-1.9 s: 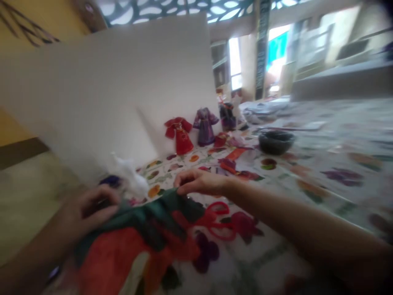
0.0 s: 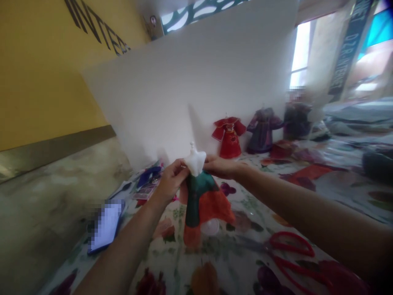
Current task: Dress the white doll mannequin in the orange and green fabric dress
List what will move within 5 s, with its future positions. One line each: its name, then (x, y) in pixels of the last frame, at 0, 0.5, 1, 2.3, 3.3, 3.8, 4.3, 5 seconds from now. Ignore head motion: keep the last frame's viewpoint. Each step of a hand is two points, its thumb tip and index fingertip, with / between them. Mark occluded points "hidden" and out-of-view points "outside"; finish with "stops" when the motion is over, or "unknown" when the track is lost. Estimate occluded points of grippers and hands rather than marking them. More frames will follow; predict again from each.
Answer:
white doll mannequin: (195, 167) (198, 167) (200, 170) (227, 256) (251, 277) (251, 273) (254, 274) (244, 271)
orange and green fabric dress: (203, 201) (205, 201) (207, 206) (201, 254) (211, 241) (211, 242) (214, 239) (211, 243)
left hand: (192, 167)/(192, 167) (193, 170)/(193, 171) (192, 172)/(193, 172) (202, 240)/(208, 236) outside/(240, 286) (223, 292)/(236, 281) (223, 285)/(230, 282) (222, 284)/(226, 278)
right hand: (196, 173)/(191, 171) (196, 174)/(191, 172) (204, 159)/(195, 158) (226, 268)/(213, 234) (250, 267)/(235, 257) (262, 253)/(248, 248) (259, 274)/(241, 260) (257, 280)/(233, 262)

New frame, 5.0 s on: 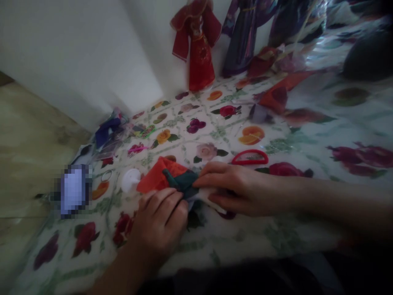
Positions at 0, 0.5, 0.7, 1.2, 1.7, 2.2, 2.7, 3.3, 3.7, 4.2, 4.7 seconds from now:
orange and green fabric dress: (172, 180) (170, 182) (170, 187) (169, 188) (165, 195) (166, 193) (165, 191) (166, 188) (164, 187) (163, 188) (171, 185)
left hand: (184, 207)/(187, 202) (179, 224)/(177, 204) (157, 207)/(161, 190) (145, 192)/(153, 187) (147, 174)/(153, 169) (159, 165)/(154, 169) (148, 161)/(156, 158) (147, 162)/(149, 164) (152, 157)/(152, 153) (148, 152)/(155, 150) (166, 193)/(168, 180)

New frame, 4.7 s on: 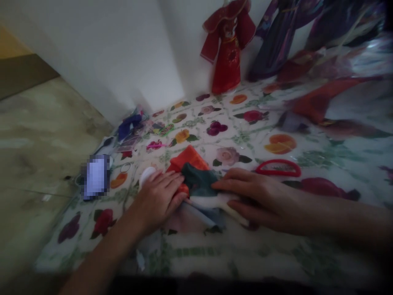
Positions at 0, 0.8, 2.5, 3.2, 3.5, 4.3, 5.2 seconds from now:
white doll mannequin: (214, 202) (212, 202) (205, 206) hidden hidden (206, 206) (207, 206)
left hand: (184, 193)/(186, 180) (183, 186)/(183, 176) (177, 169)/(177, 168) (174, 167)/(177, 168) (174, 166)/(176, 168) (178, 170)/(175, 170) (162, 159)/(160, 162)
right hand: (232, 204)/(212, 189) (231, 203)/(211, 189) (227, 216)/(207, 193) unknown

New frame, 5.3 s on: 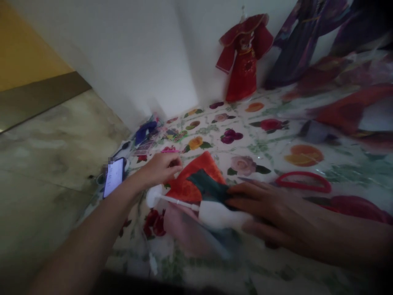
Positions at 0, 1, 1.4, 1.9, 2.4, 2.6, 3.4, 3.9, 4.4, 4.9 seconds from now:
white doll mannequin: (221, 216) (221, 216) (221, 217) (221, 216) (220, 215) (221, 216) (238, 221) (234, 220) (228, 219) (224, 220)
orange and green fabric dress: (198, 191) (199, 189) (198, 189) (200, 188) (199, 187) (199, 188) (220, 188) (219, 188) (211, 187) (203, 188)
left hand: (180, 168)/(179, 171) (183, 167)/(182, 172) (183, 169)/(182, 171) (190, 165)/(191, 168) unknown
right hand: (246, 227)/(226, 207) (245, 225)/(226, 207) (244, 226)/(226, 207) (244, 224)/(225, 208) (247, 227)/(226, 208) (247, 226)/(226, 206) (253, 208)/(234, 198) (257, 242)/(233, 201) (250, 221)/(228, 194) (244, 233)/(227, 214)

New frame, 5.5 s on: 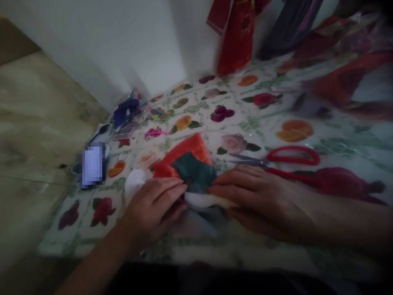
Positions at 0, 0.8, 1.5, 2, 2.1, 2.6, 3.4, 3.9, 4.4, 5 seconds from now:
white doll mannequin: (204, 200) (207, 202) (218, 201) (219, 202) (220, 202) (222, 202) (221, 201) (219, 202) stops
left hand: (181, 202)/(186, 185) (210, 241)/(213, 227) (210, 206)/(206, 196) (212, 214)/(211, 214) (208, 208)/(210, 208) (201, 190)/(203, 194) stops
right hand: (232, 208)/(210, 197) (234, 211)/(212, 196) (234, 211)/(212, 195) (236, 212)/(214, 196) (236, 213)/(213, 195) (235, 211)/(213, 197) (234, 211)/(214, 198) (237, 210)/(222, 205) (237, 210)/(225, 206) (233, 209)/(210, 196)

